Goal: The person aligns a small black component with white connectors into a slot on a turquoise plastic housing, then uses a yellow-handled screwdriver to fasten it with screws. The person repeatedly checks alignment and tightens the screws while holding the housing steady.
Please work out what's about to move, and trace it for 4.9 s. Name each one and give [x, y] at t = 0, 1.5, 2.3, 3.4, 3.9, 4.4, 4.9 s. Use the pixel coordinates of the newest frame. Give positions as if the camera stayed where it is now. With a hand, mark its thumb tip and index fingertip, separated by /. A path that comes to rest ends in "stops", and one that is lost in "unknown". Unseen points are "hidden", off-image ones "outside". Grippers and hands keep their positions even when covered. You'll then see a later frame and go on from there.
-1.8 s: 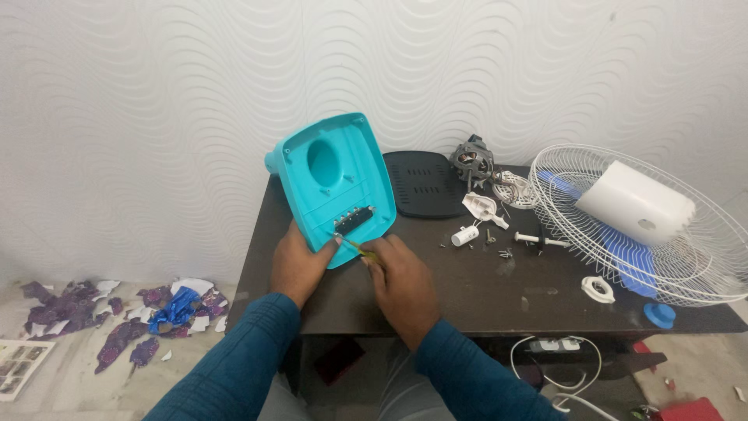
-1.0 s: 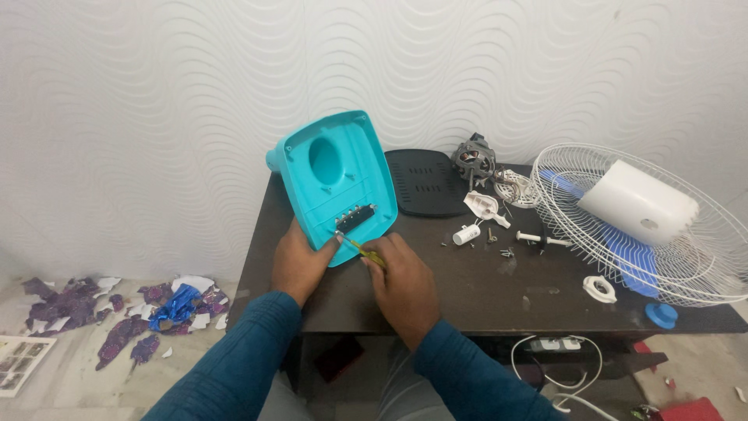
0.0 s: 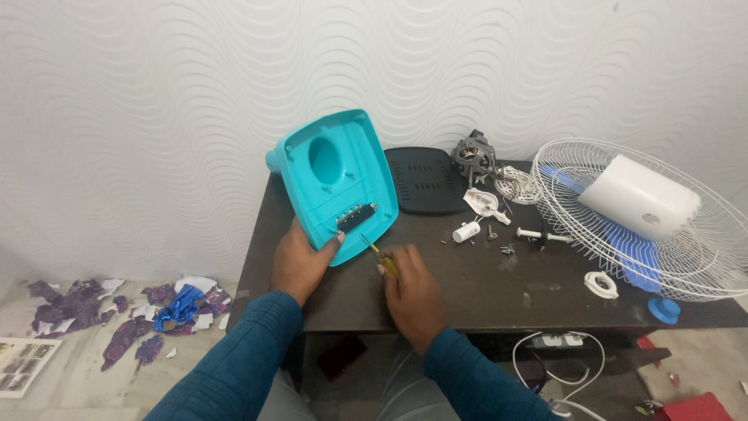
small metal screw: hidden [343, 235] hidden [446, 241] stops
left hand: [339, 236]/[318, 219] [341, 235]/[319, 216] [336, 235]/[317, 212] [339, 237]/[318, 221] [341, 238]/[320, 226] [337, 233]/[290, 195] [338, 235]/[304, 180]
right hand: [384, 268]/[386, 257] [343, 234]/[353, 231] [340, 234]/[348, 235] [449, 243]/[451, 241] [471, 232]/[471, 233] [404, 289]/[400, 251] [403, 296]/[388, 266]

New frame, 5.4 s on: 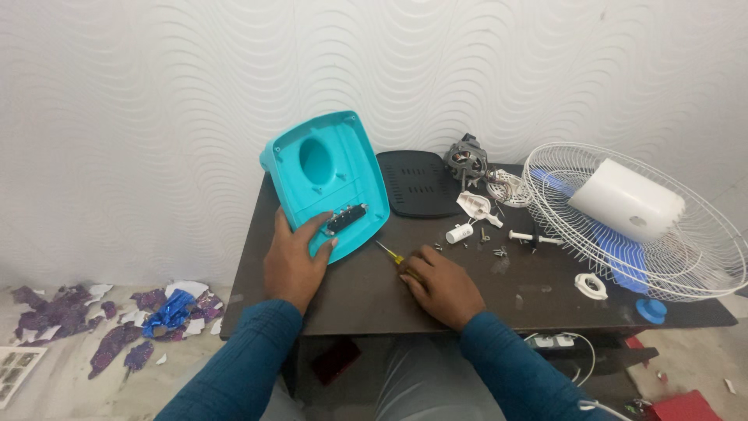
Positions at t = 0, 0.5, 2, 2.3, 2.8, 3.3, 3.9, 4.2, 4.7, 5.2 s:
yellow-handled screwdriver: [397, 258] [407, 259] [410, 258] [409, 257] [409, 258] stops
black switch block with white buttons: [346, 219] [342, 219] [340, 222] [340, 222] [342, 224] [342, 224] [341, 225] [340, 226] [341, 229] [349, 238]
left hand: [334, 242]/[328, 213] [331, 241]/[322, 224] [327, 240]/[321, 229] [328, 238]/[317, 225] [325, 238]/[324, 195] [324, 245]/[332, 222] [330, 244]/[331, 225] [312, 256]/[325, 228] [315, 250]/[328, 224] [330, 248]/[333, 235]
right hand: [405, 278]/[407, 268] [413, 268]/[418, 257] stops

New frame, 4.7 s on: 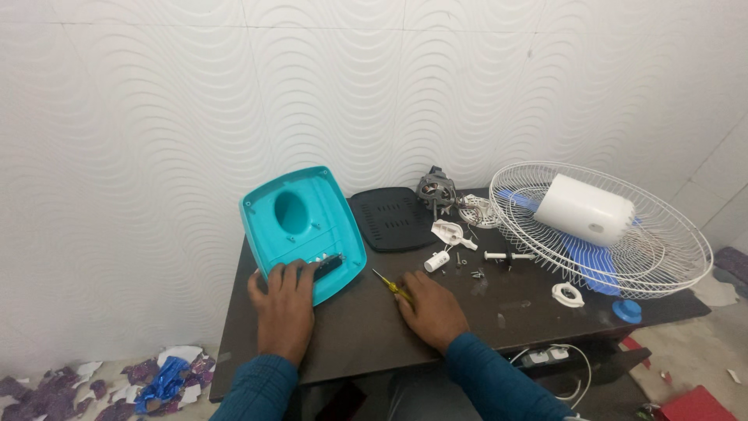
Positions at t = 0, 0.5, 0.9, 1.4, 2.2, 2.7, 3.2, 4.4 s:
black switch block with white buttons: [324, 267] [332, 274] [341, 281] [364, 294] [345, 291] [344, 289] [342, 289] [345, 283]
left hand: [300, 291]/[310, 264] [315, 287]/[316, 274] [326, 294]/[325, 281] [356, 304]/[350, 288] [339, 291]/[339, 290] [347, 295]/[337, 280] [342, 294]/[333, 278] [341, 293]/[331, 275]
right hand: [398, 297]/[406, 284] [400, 297]/[406, 284] [404, 291]/[410, 282] [410, 293]/[417, 280] [351, 302]/[350, 266] [354, 302]/[354, 273] [356, 295]/[357, 282] [363, 296]/[362, 270]

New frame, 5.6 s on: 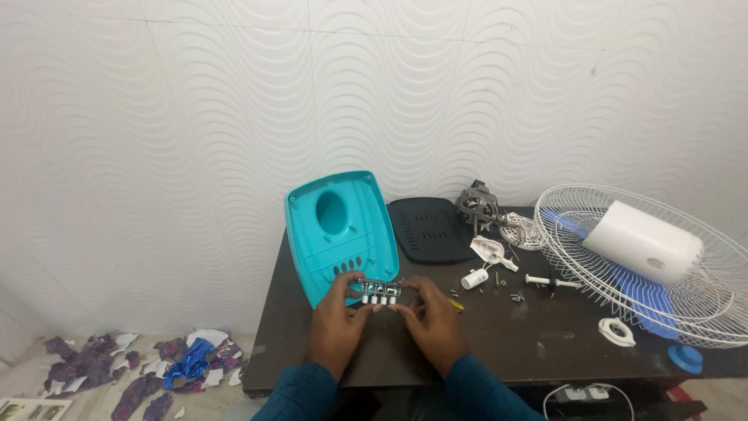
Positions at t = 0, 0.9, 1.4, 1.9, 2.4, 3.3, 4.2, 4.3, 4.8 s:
black switch block with white buttons: [379, 291] [385, 294] [389, 299] [383, 298] [386, 300] [389, 297] [397, 310] stops
left hand: [376, 305]/[359, 275] [381, 307]/[366, 278] [371, 298]/[362, 281] [363, 291]/[357, 277] [367, 295]/[362, 280] [378, 304]/[372, 285] [381, 316]/[390, 298] [382, 316]/[390, 299] [379, 315]/[387, 283]

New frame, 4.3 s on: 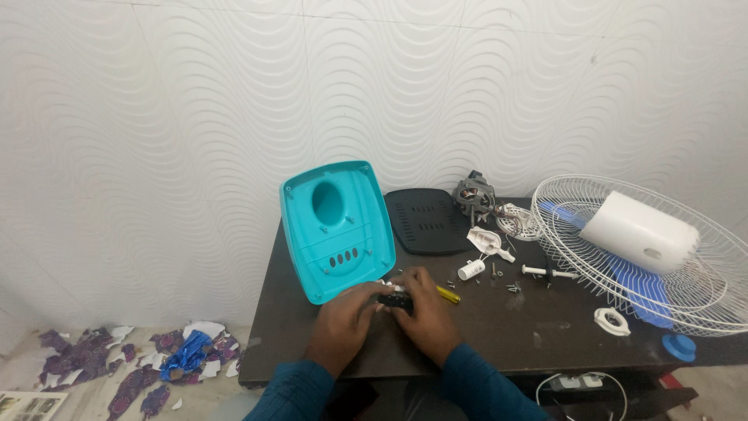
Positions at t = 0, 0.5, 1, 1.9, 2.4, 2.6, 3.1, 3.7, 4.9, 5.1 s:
left hand: [379, 305]/[387, 288] [376, 303]/[383, 272] [371, 298]/[379, 267] [369, 296]/[374, 264] [367, 286]/[370, 281] [365, 290]/[367, 286] [368, 290]/[370, 287] stops
right hand: [391, 306]/[393, 282] [393, 306]/[394, 280] [387, 304]/[398, 267] [387, 299]/[397, 274] [394, 298]/[407, 274] [392, 298]/[408, 277] [386, 302]/[396, 271] [394, 298]/[401, 269] [388, 302]/[398, 276] [386, 304]/[396, 275]

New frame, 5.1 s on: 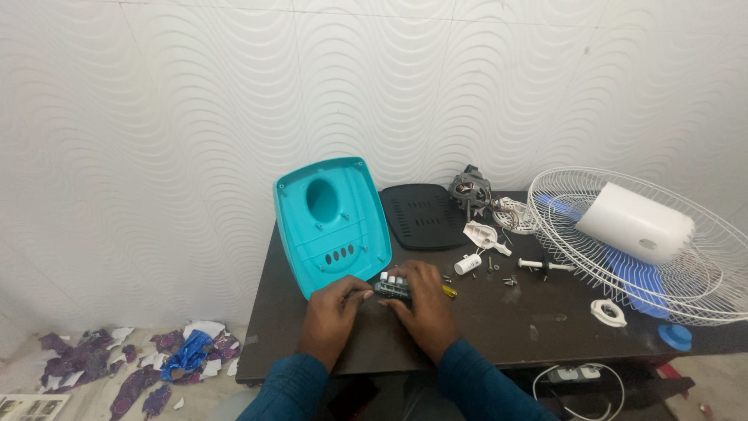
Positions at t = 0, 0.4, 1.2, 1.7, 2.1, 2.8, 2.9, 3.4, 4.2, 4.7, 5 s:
black switch block with white buttons: [393, 288] [391, 289] [389, 286] [378, 282] stops
left hand: [366, 291]/[368, 289] [363, 288]/[364, 287] [362, 288]/[363, 287] [353, 280]/[356, 280] [352, 281]/[355, 282] [355, 280]/[356, 264] [362, 285]/[362, 262] [372, 288]/[367, 270] [364, 279]/[369, 274] [362, 283]/[364, 265] [365, 288]/[366, 270]
right hand: [383, 303]/[392, 273] [386, 302]/[387, 272] [383, 302]/[390, 271] [382, 304]/[389, 274] [386, 298]/[393, 272] [391, 292]/[398, 277] [392, 291]/[397, 278] [394, 291]/[397, 278] [392, 291]/[400, 282] [394, 290]/[399, 272] [398, 294]/[397, 258]

